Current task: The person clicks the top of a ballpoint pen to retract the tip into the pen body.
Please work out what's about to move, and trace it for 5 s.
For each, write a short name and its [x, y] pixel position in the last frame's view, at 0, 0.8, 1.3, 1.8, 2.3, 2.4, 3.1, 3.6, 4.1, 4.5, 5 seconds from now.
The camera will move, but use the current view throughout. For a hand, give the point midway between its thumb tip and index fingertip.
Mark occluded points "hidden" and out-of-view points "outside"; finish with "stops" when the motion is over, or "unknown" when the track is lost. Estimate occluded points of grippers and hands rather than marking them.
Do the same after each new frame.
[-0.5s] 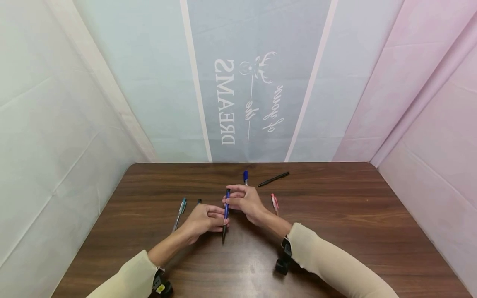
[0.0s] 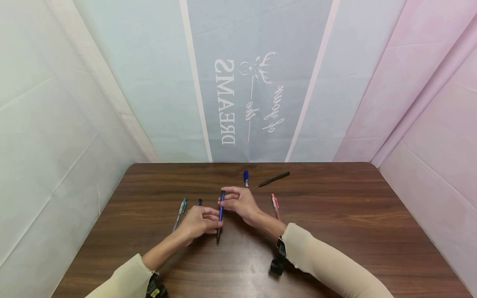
slim blue pen with black grip: [221, 216] [213, 219] [211, 221] stops
left hand: [224, 223] [216, 226] [214, 230] [214, 231] [214, 229] [214, 229] [214, 226] [216, 213] [222, 207] [226, 203] [233, 198]
right hand: [224, 197] [217, 203] [216, 205] [216, 206] [215, 207] [216, 207] [217, 209] [223, 207] [231, 204] [238, 200] [248, 191]

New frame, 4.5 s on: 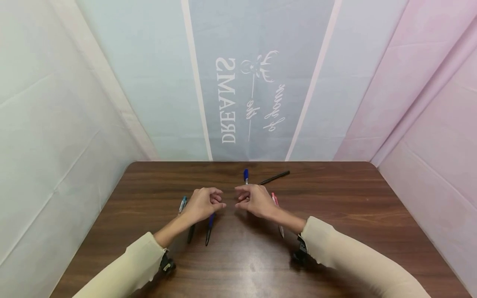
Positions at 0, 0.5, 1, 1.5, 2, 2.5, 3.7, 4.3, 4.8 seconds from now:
left hand: [227, 202] [234, 197] [242, 193] [249, 193] stops
right hand: [238, 199] [248, 190] [252, 182] [254, 175] [253, 172] [251, 170] stops

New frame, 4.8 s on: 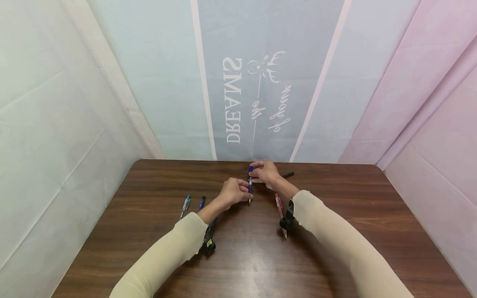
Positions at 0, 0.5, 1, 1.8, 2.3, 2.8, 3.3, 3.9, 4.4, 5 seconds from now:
blue pen with white label: [250, 183] [252, 183] [251, 184] [252, 185] [250, 185] [248, 186] [247, 189] [244, 194] [241, 200] [236, 210]
left hand: [255, 194] [256, 191] [254, 191] [254, 192] [254, 192] [252, 194] [251, 196] [248, 202] [243, 208] [239, 219]
right hand: [253, 170] [255, 169] [254, 170] [253, 170] [252, 169] [251, 170] [249, 172] [247, 177] [244, 182] [240, 192]

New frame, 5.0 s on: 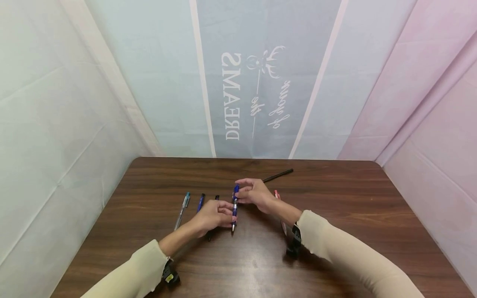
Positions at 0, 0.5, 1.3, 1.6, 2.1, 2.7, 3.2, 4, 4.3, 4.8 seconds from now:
blue pen with white label: [236, 207] [233, 213] [230, 216] stops
red translucent pen: [279, 198] [279, 198] [279, 198] [279, 198] [279, 198] [279, 198] [279, 198] [279, 198] [279, 198] [279, 208]
left hand: [238, 216] [236, 222] [233, 227] [233, 227] [232, 232] [232, 218] [241, 212] [266, 211] [274, 213] [283, 219]
right hand: [240, 189] [236, 195] [234, 201] [234, 201] [233, 202] [240, 200] [252, 194] [272, 187] [277, 188] [280, 192]

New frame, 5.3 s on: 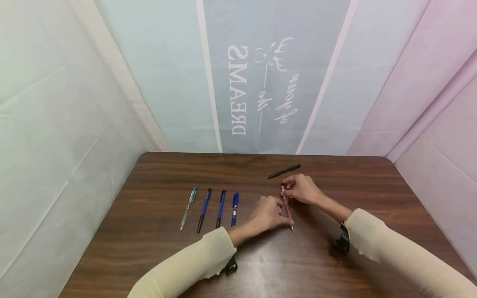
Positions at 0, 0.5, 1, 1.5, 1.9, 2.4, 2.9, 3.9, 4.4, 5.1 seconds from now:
red translucent pen: [287, 208] [286, 207] [285, 206] [283, 204] [284, 199] [281, 196] [282, 197] [276, 199] [268, 202] [257, 206]
left hand: [294, 221] [294, 222] [291, 219] [289, 217] [291, 210] [288, 204] [288, 204] [281, 206] [273, 209] [261, 213]
right hand: [287, 189] [287, 190] [287, 190] [286, 186] [285, 182] [282, 178] [282, 179] [276, 180] [269, 183] [258, 188]

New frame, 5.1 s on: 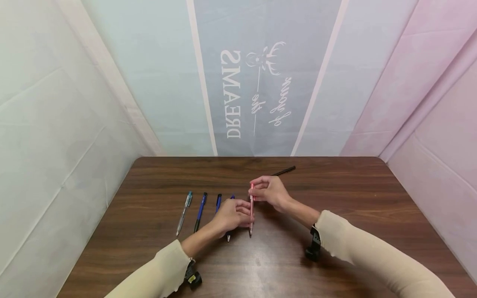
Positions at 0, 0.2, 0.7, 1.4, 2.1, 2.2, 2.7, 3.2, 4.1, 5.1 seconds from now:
red translucent pen: [252, 209] [249, 210] [246, 213] [247, 217] stops
left hand: [257, 216] [254, 217] [251, 220] [251, 221] [251, 226] [252, 226] [251, 207] [257, 191] [269, 177] [275, 174]
right hand: [254, 190] [251, 192] [250, 196] [250, 201] [250, 202] [251, 201] [261, 195] [278, 187] [299, 170] [297, 167]

